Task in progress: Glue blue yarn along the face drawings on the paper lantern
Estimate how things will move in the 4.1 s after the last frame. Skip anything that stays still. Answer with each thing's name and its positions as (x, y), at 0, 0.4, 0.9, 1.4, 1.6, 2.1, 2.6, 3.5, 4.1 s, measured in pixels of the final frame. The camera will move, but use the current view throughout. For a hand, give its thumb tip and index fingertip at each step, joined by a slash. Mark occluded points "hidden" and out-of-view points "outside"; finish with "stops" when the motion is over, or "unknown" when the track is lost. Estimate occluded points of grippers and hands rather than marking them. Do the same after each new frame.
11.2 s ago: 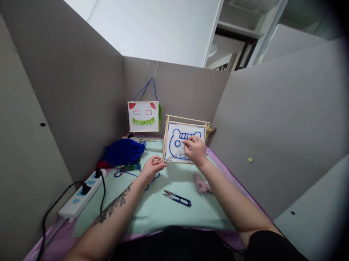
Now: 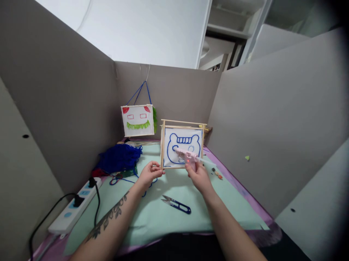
paper lantern with blue bear face: (183, 146) (183, 146) (183, 146) (183, 146) (183, 147) (183, 146) (183, 147) (177, 151) (177, 151)
pink hot glue gun: (189, 157) (188, 155) (189, 158) (188, 154) (187, 153) (193, 153) (224, 164) (214, 174) (207, 180)
left hand: (164, 171)/(159, 167) (164, 171)/(159, 166) (164, 171)/(158, 167) (164, 171)/(159, 167) (164, 171)/(159, 167) (164, 171)/(159, 167) (163, 171)/(158, 167) (155, 172)/(156, 171) (144, 168)/(143, 171)

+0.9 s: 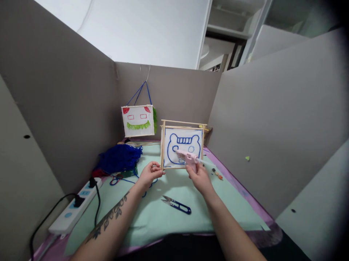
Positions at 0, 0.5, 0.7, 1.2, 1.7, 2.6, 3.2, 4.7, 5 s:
paper lantern with blue bear face: (183, 146) (183, 146) (183, 147) (183, 147) (183, 147) (177, 151) stops
pink hot glue gun: (189, 158) (188, 155) (187, 153) (193, 153) (224, 164) (214, 174) (207, 181) (213, 189) (213, 189)
dark blue thread snips: (178, 205) (178, 205) (178, 205) (178, 205) (178, 205) (178, 205) (178, 205) (187, 194) (177, 193)
left hand: (164, 171)/(159, 167) (164, 172)/(159, 167) (164, 171)/(159, 167) (164, 172)/(159, 167) (163, 171)/(159, 167) (156, 172)/(156, 171) (144, 168)/(143, 171) (160, 180)/(161, 179) (161, 180)/(161, 179)

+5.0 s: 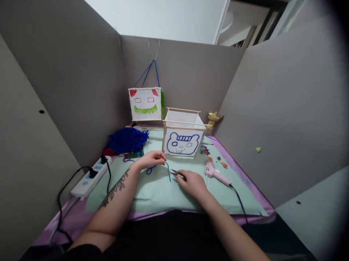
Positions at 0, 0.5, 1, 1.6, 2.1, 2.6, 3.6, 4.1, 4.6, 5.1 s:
paper lantern with blue bear face: (183, 137) (183, 137) (183, 137) (183, 137) (183, 137) (182, 138) (185, 135) (185, 133) (182, 129) (183, 131)
pink hot glue gun: (214, 173) (214, 173) (214, 173) (214, 173) (214, 173) (214, 169) (209, 166) (215, 162) (212, 148) (203, 143)
dark blue thread snips: (179, 175) (174, 168) (180, 172) (183, 174) (186, 177) stops
short blue yarn piece: hidden hidden (166, 174) (177, 162) (189, 169) stops
left hand: (165, 162)/(165, 161) (165, 164)/(166, 163) (155, 157)/(156, 156) (166, 159)/(165, 161) (160, 154)/(158, 148) (165, 155)/(161, 144) (166, 152)/(162, 143) (166, 151)/(162, 143) (165, 150)/(161, 140) (165, 152)/(162, 143)
right hand: (179, 176)/(177, 173) (174, 169)/(175, 170) (178, 172)/(180, 171) (178, 167)/(176, 169) (201, 170)/(197, 168) (215, 174)/(215, 166) (212, 173)/(211, 164) (214, 171)/(215, 161) (199, 154)/(199, 151) (194, 147)/(197, 144)

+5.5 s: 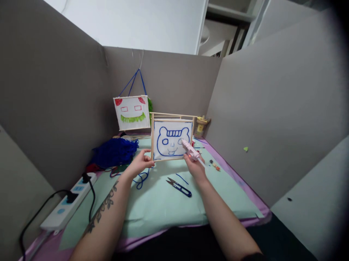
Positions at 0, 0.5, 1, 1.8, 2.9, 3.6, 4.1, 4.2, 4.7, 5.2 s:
pink hot glue gun: (191, 151) (190, 151) (190, 152) (189, 154) (193, 154) (193, 151) (192, 151) (192, 151) (192, 153) (206, 155)
right hand: (185, 154)/(188, 150) (185, 154)/(187, 150) (184, 155)/(185, 150) (184, 158)/(185, 154) (187, 158)/(189, 156) (187, 155)/(189, 153) (185, 154)/(187, 151) (185, 155)/(187, 151) (186, 157)/(187, 155) (197, 159)/(198, 157)

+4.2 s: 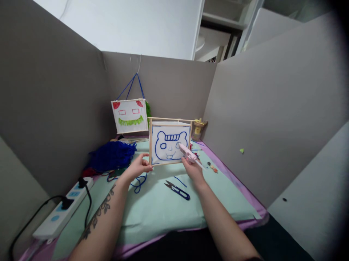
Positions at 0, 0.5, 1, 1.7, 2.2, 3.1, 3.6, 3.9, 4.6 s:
pink hot glue gun: (189, 154) (189, 155) (202, 158) (215, 185) stops
short blue yarn piece: (181, 181) (181, 181) (181, 181) (181, 181) (178, 170) (180, 144) (181, 146) (178, 149) (178, 149)
right hand: (183, 157)/(184, 154) (183, 160)/(185, 157) (194, 162)/(195, 159) (200, 180)/(195, 174) (180, 169)/(179, 171) (183, 145)/(183, 147) (185, 152)/(183, 150) (182, 153)/(177, 151) (182, 169)/(181, 172)

